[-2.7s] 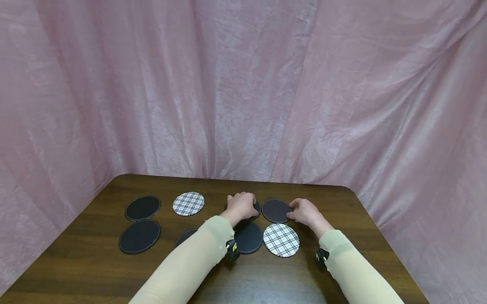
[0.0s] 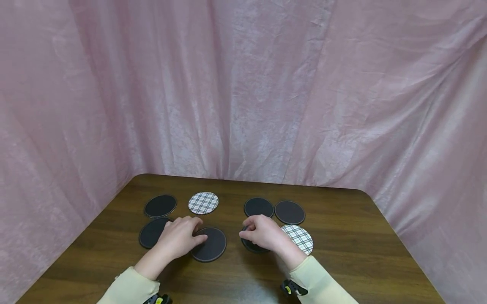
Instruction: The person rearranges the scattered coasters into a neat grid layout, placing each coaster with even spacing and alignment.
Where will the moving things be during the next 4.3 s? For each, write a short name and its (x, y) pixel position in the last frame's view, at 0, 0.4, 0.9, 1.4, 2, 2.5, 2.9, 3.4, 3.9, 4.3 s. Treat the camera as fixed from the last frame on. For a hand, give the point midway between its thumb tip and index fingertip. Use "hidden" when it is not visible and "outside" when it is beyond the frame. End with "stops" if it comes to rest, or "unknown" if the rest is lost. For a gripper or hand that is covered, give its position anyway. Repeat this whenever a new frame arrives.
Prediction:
dark brown round coaster: (208, 244) (208, 244) (208, 245) (208, 245) (208, 244) (208, 245) (209, 244) (212, 241) (221, 228) (225, 223)
left hand: (203, 231) (201, 234) (200, 237) (198, 241) (198, 244) (197, 246) (198, 243) (200, 239) (209, 227) (213, 223)
right hand: (239, 230) (227, 237) (222, 241) (222, 243) (222, 244) (222, 245) (222, 244) (224, 240) (234, 223) (237, 220)

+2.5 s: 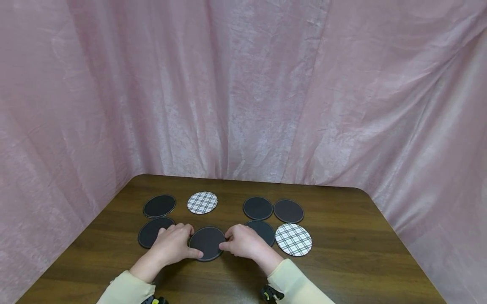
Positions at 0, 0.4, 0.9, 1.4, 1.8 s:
dark brown round coaster: (207, 244) (208, 243) (211, 241) (220, 227) (224, 223)
left hand: (197, 246) (197, 243) (199, 238) (208, 226) (212, 222)
right hand: (221, 244) (221, 243) (223, 239) (233, 222) (236, 219)

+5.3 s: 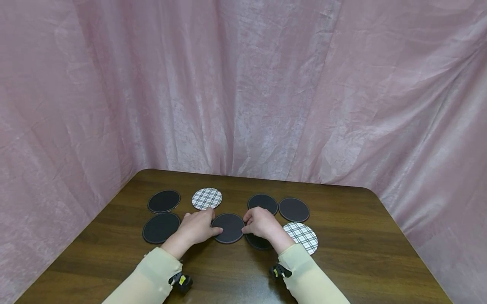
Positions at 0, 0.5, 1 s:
left hand: (216, 226) (212, 218) (203, 203)
right hand: (241, 226) (240, 222) (235, 208)

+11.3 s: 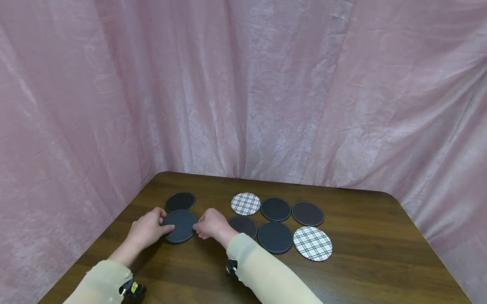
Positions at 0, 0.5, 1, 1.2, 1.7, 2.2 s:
black round coaster: (180, 226) (182, 227) (193, 219) (199, 217) (206, 217) (208, 220)
left hand: (168, 221) (171, 222) (182, 215) (186, 213) (194, 214) (195, 217)
right hand: (194, 230) (196, 226) (207, 217) (212, 214) (219, 215) (221, 215)

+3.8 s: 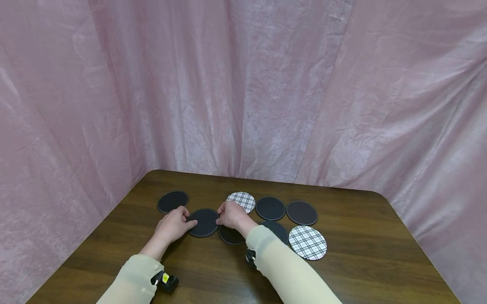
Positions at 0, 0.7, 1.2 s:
left hand: (192, 219) (183, 213) (172, 203)
right hand: (216, 218) (215, 215) (211, 206)

